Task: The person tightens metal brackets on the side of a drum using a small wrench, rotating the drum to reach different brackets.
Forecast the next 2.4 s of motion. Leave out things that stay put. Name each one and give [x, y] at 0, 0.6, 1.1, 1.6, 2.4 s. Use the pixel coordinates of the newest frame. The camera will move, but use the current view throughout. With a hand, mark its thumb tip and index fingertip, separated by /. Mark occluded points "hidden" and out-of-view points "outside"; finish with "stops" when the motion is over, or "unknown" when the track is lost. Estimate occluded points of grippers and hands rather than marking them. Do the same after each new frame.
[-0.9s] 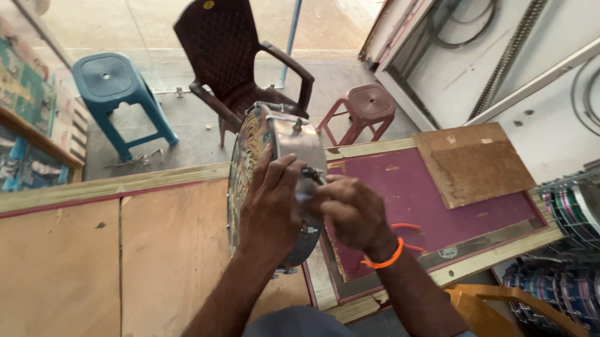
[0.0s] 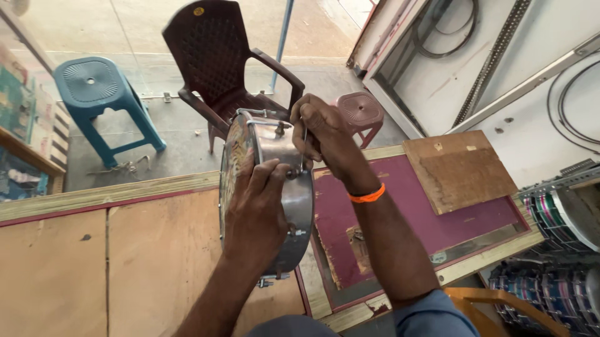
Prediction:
small metal wrench: [305, 145] [318, 192] [313, 192] [310, 186] [314, 158]
left hand: [272, 197]/[284, 168] [271, 197]/[282, 168] [274, 194]/[285, 164] [295, 189]/[291, 161] [282, 202]/[296, 169]
right hand: [307, 104]/[295, 122] [330, 223]/[334, 212] [307, 227]/[319, 225] [293, 216]/[304, 215] [314, 94]/[310, 110]

